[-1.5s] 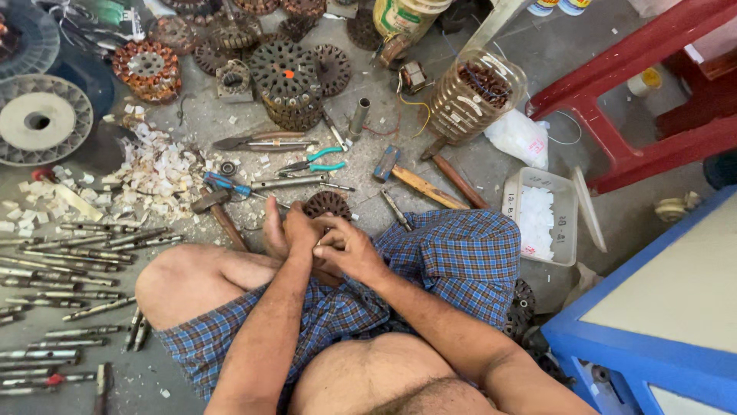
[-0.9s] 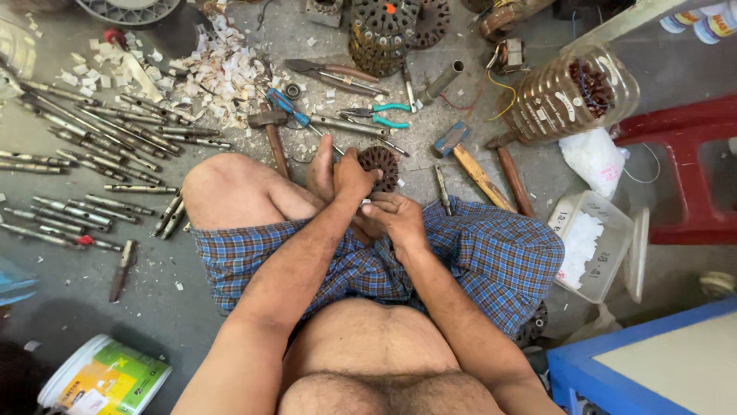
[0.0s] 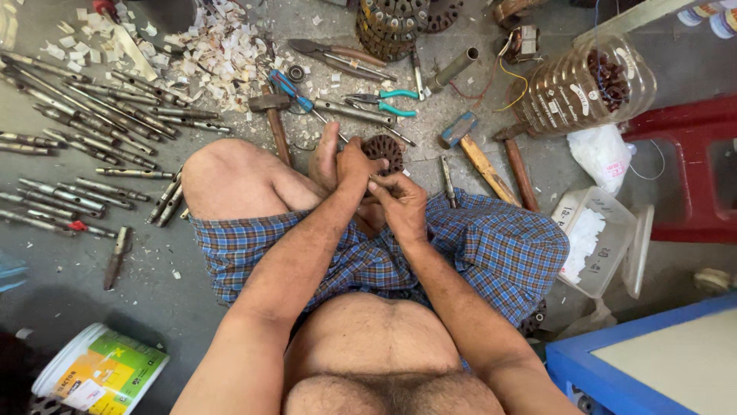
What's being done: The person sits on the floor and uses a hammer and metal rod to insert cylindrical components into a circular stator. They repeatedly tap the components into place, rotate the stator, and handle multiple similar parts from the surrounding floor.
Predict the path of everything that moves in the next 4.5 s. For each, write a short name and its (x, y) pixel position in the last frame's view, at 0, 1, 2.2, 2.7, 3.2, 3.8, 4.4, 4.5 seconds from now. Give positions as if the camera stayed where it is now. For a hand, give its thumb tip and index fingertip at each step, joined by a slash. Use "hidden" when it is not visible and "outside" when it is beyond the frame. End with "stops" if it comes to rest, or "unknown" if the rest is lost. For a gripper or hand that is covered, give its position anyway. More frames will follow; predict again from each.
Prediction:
rusty brown slotted stator: (381, 156) (383, 156) (395, 161) (395, 162) (394, 162) (395, 163) stops
small white sleeve shim: (373, 179) (377, 175) (404, 164) (401, 162) (399, 165) (401, 166) (405, 168) (408, 167)
left hand: (385, 163)/(363, 146) (386, 165)/(364, 146) (397, 160)/(381, 146) (395, 159)/(379, 147) (395, 157)/(379, 146) (394, 158)/(378, 147) (397, 164)/(383, 151) (398, 165)/(384, 150)
right hand: (373, 185)/(374, 181) (379, 185)/(379, 176) (405, 172)/(411, 156) (403, 168)/(408, 158) (402, 174)/(405, 163) (406, 176)/(409, 163) stops

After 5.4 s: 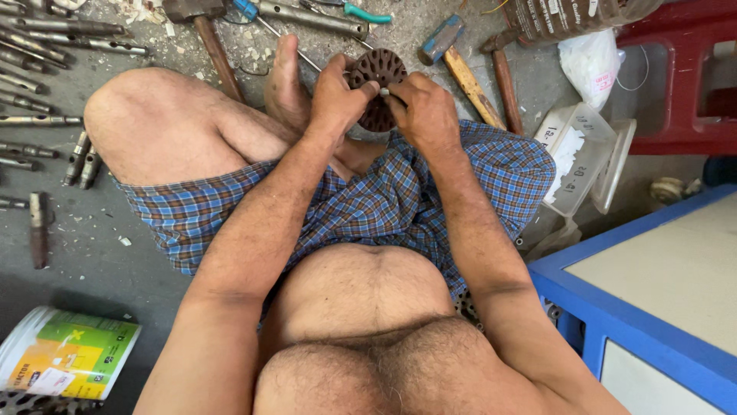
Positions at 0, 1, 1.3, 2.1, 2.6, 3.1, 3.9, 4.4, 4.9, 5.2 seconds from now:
small white sleeve shim: (385, 91) (384, 79) (388, 79) (386, 76) hidden hidden hidden hidden hidden hidden
steel shaft with holes: hidden hidden hidden (457, 80) (400, 77) (412, 84) (405, 90) stops
right hand: (389, 101)/(393, 85) (390, 96)/(389, 73) (431, 88)/(440, 62) (452, 88)/(476, 69) (410, 85)/(430, 62) (404, 88)/(423, 74) (400, 96)/(413, 87) (401, 98)/(409, 86) stops

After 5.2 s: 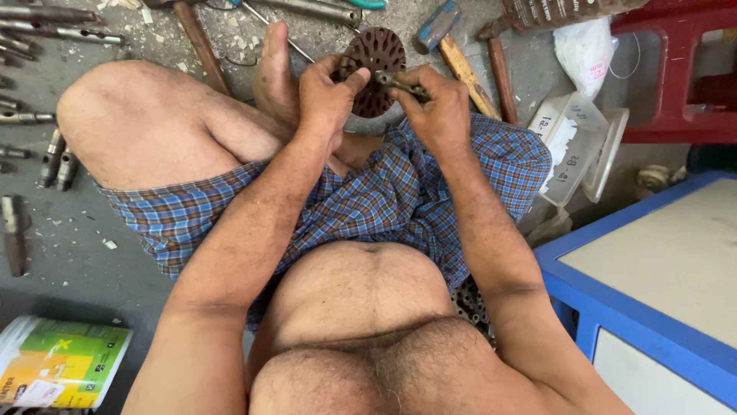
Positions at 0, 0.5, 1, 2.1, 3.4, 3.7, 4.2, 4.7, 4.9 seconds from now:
rusty brown slotted stator: (375, 71) (373, 72) (373, 74) (373, 83) (383, 53) (401, 13) outside outside outside
steel shaft with holes: (402, 85) (403, 90) (406, 89) (401, 85) (404, 52) (425, 5) outside outside outside
left hand: (367, 71)/(363, 59) (367, 66)/(363, 54) (365, 69)/(360, 58) (366, 75)/(358, 62) (367, 43)/(361, 30) outside outside outside outside
right hand: (394, 89)/(402, 79) (395, 94)/(406, 85) (401, 94)/(412, 84) (391, 91)/(398, 76) (413, 84)/outside (465, 6)/outside outside outside outside

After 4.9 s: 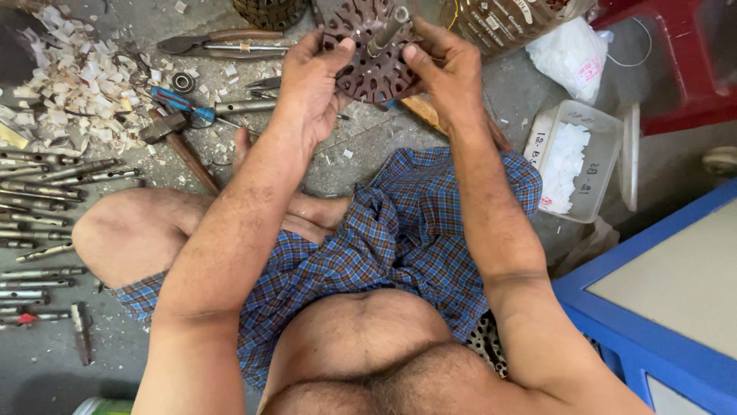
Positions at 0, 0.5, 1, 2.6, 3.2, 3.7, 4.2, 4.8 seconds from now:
rusty brown slotted stator: (372, 50) (375, 49) (384, 53) (383, 61) (383, 59) (379, 58) (376, 63) (375, 64)
blue-headed hammer with wooden handle: (421, 110) (421, 110) (421, 110) (474, 43) (528, 41) (444, 15) (522, 22) (497, 20)
left hand: (348, 41)/(345, 28) (346, 47)/(336, 33) (388, 53)/outside (396, 45)/(384, 23) (394, 45)/(385, 21) (392, 46)/(382, 21) stops
right hand: (406, 46)/(413, 15) (407, 50)/(412, 22) (416, 42)/(411, 27) (453, 42)/(472, 40) (473, 20)/(495, 13) (455, 36)/(467, 2) (458, 22)/outside (457, 31)/outside

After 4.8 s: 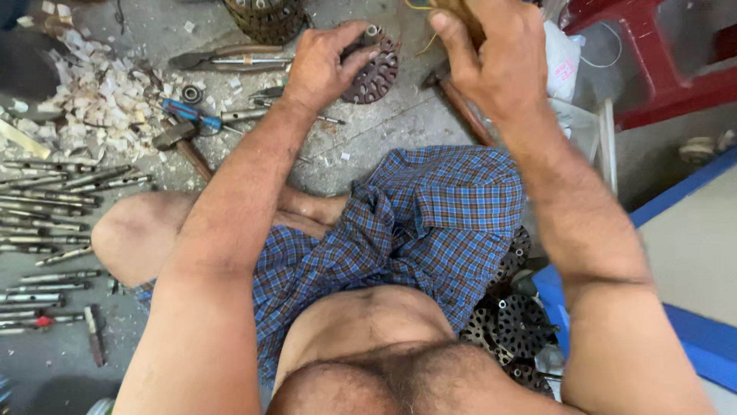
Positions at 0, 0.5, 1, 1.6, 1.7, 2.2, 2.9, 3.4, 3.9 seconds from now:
rusty brown slotted stator: (366, 67) (370, 68) (368, 64) (364, 59) (364, 60) (349, 60) (423, 161) (455, 199) (431, 221)
steel shaft with holes: (371, 36) (372, 35) (373, 34) (370, 31) (369, 31) (323, 34) (387, 138) (448, 162) (436, 184)
blue-headed hammer with wooden handle: (463, 14) (411, 34) (427, 25) (417, 14) (436, 13) (425, 112) (412, 130) stops
left hand: (377, 51)/(371, 24) (376, 54)/(363, 41) (377, 52)/(367, 30) (375, 49)/(367, 21) (372, 48)/(366, 20) (330, 33)/(329, 18) (359, 125)/(374, 113) (394, 213)/(411, 229) (391, 242)/(406, 246)
right hand: (431, 28)/outside (423, 51)/(432, 15) (420, 40)/(427, 8) (423, 40)/outside (433, 45)/outside (416, 122)/(419, 99) (385, 224)/(475, 100) (467, 263)/(462, 172) (431, 288)/(466, 173)

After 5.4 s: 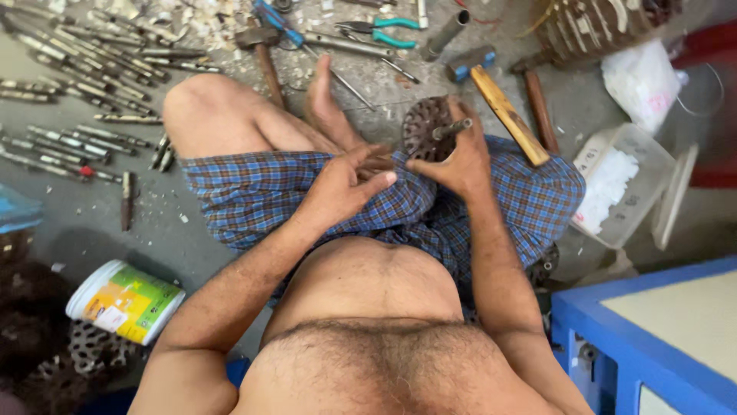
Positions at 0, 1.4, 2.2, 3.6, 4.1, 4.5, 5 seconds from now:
rusty brown slotted stator: (433, 130) (423, 100) (416, 88) stops
steel shaft with holes: (451, 128) hidden (418, 85) stops
left hand: (390, 179)/(386, 151) (335, 141)/(332, 127) (148, 144)/(131, 131) (313, 7)/outside (343, 43)/(343, 12) (325, 51)/(327, 16) (323, 71)/(311, 47)
right hand: (411, 169)/(450, 100) (423, 111)/(445, 65) (418, 143)/(421, 136) outside unknown

